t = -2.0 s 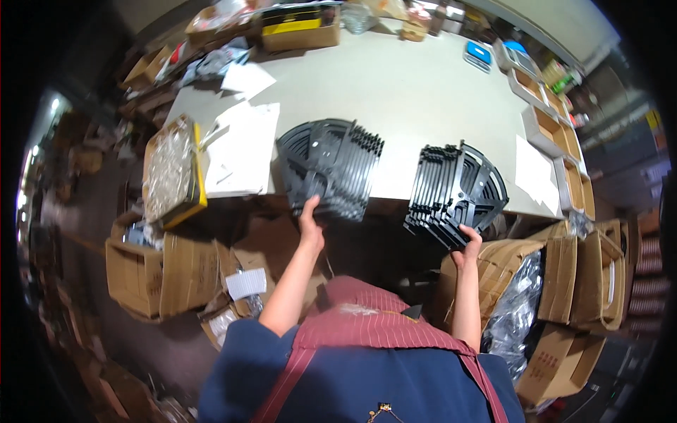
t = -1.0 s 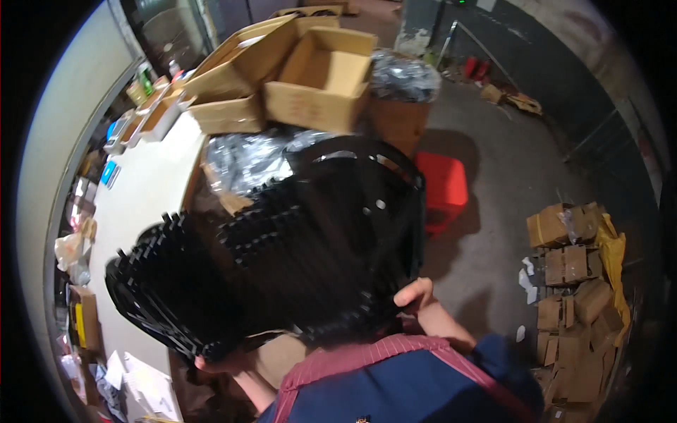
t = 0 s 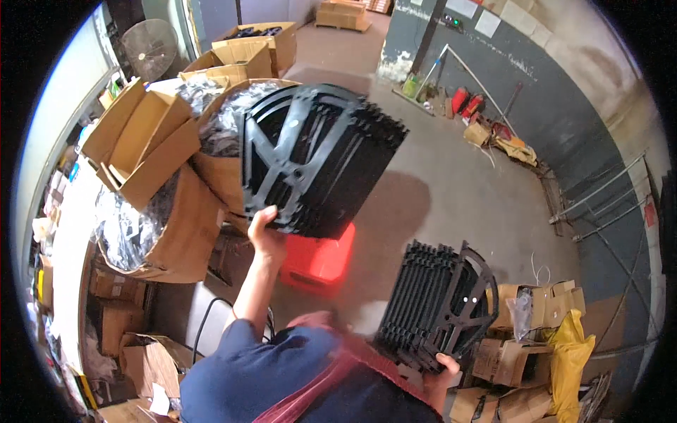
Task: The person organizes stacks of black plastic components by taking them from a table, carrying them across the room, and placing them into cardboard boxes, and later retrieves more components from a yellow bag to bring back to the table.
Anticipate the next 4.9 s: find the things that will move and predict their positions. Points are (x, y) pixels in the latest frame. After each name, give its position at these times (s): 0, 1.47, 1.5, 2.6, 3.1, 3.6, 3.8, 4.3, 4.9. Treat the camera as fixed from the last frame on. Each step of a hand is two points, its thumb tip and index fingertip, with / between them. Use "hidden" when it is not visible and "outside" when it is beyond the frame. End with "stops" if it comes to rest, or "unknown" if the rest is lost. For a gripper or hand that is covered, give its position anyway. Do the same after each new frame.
stack of black fan-shaped plastic frames: (315, 159) (310, 51) (309, 49) (232, 55) (270, 58) (309, 65) (306, 71) (284, 65) (276, 71)
stack of black fan-shaped plastic frames: (438, 305) (370, 62) (368, 58) (256, 38) (228, 56) (234, 83) (236, 91) (235, 92) (214, 65)
left hand: (267, 212)/(277, 199) (308, 59)/(307, 64) (307, 58)/(306, 62) (255, 51)/(247, 57) (297, 47)/(292, 55) (329, 51)/(328, 62) (327, 56)/(326, 68) (307, 54)/(303, 63) (302, 58)/(298, 70)
right hand: (440, 359)/(431, 345) (391, 68)/(386, 71) (388, 65)/(383, 67) (278, 28)/(275, 30) (244, 36)/(244, 38) (239, 62)/(240, 65) (241, 71)/(241, 74) (240, 71)/(240, 76) (232, 53)/(231, 55)

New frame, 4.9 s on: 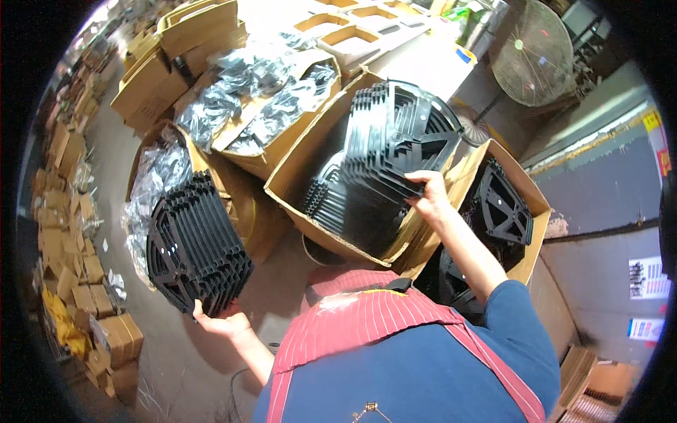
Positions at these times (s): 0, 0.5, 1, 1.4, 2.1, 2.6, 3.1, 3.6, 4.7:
stack of black fan-shaped plastic frames: (198, 245) (184, 226) (173, 211) (176, 214) (237, 164) (470, 229) (494, 249) (502, 248) (535, 210)
stack of black fan-shaped plastic frames: (399, 137) (403, 131) (393, 148) (401, 147) (416, 137) stops
left hand: (195, 301)/(197, 284) (172, 277)/(178, 261) (152, 263)/(159, 251) (154, 266)/(161, 253) (192, 239)/(205, 216) (399, 243)/(403, 230) (455, 258)/(452, 258) (477, 234)/(469, 235) (484, 183)/(471, 169)
right hand: (409, 174)/(406, 171) (378, 143)/(377, 140) (355, 149)/(356, 148) (377, 116)/(365, 115) (369, 176)/(354, 175) (520, 272)/(495, 262) (526, 278)/(508, 271) (545, 248)/(515, 239) (553, 227)/(563, 220)

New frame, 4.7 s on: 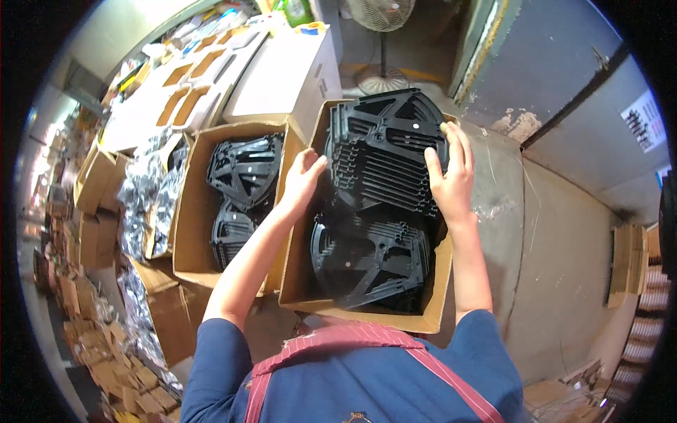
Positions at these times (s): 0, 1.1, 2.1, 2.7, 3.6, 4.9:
left hand: (323, 161)/(313, 152) (237, 405)/(237, 400) (194, 409)/(198, 408) (139, 356)/(138, 353) (111, 270)/(114, 269) (119, 276)/(123, 278)
right hand: (433, 152)/(446, 133) outside (119, 404)/(122, 404) (148, 348)/(149, 345) (128, 267)/(132, 266) (136, 214)/(137, 211)

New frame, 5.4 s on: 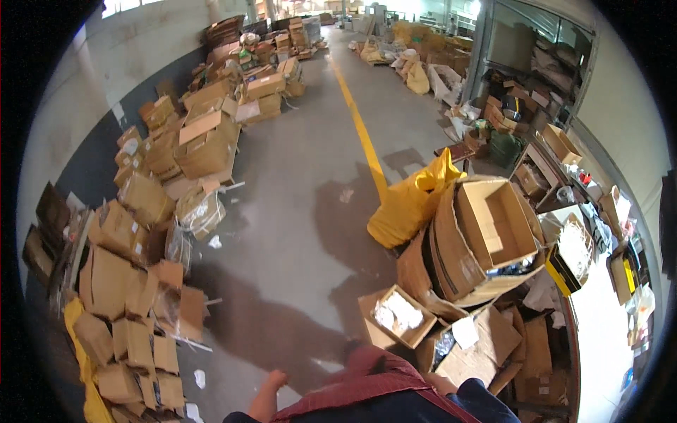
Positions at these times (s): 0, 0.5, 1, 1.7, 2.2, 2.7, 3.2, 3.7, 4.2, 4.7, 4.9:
string-tied bundle of black plastic frames: hidden hidden hidden (412, 185) (412, 185) (412, 185) (418, 184) (413, 184) (415, 192) (411, 174) (418, 162)
left hand: (291, 382)/(290, 378) (282, 321)/(280, 322) (261, 230)/(258, 230) (395, 166)/(399, 156) (388, 150)/(391, 140) (389, 152)/(391, 146) (379, 154)/(382, 150) (377, 149)/(383, 145) (388, 174)/(386, 179) (367, 163)/(368, 166) (374, 155)/(373, 150)
right hand: (426, 383)/(426, 384) (416, 231)/(416, 228) (426, 186)/(428, 189) (387, 175)/(391, 163) (421, 212)/(439, 217) (394, 189)/(396, 182) (402, 193)/(403, 193) (407, 190)/(409, 190) (383, 200)/(387, 196) (405, 192)/(407, 183) (416, 183)/(420, 173)

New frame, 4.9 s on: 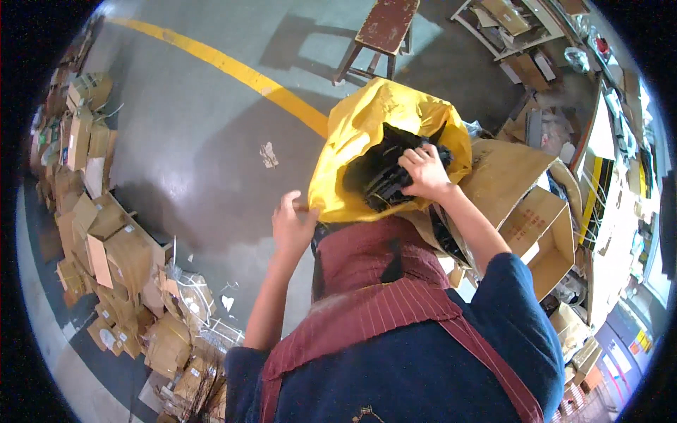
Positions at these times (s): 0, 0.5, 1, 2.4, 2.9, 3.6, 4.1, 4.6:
string-tied bundle of black plastic frames: (397, 167) (455, 166) (250, 160) (220, 197) (352, 296) (509, 394) (544, 373) (576, 353)
string-tied bundle of black plastic frames: hidden hidden (402, 168) (371, 198) (421, 376) (466, 378) (507, 368) (572, 327)
left hand: (314, 211)/(298, 193) (396, 228)/(379, 140) (227, 191)/(219, 178) (198, 200)/(211, 192) (312, 270)/(330, 260) (506, 373)/(504, 380) (539, 358)/(539, 363) (570, 342)/(571, 342)
right hand: (406, 191)/(402, 163) (471, 180)/(499, 141) (438, 100)/(434, 94) (387, 214)/(408, 201) (419, 391)/(436, 379) (465, 391)/(470, 385) (501, 379)/(503, 374) (567, 338)/(569, 333)

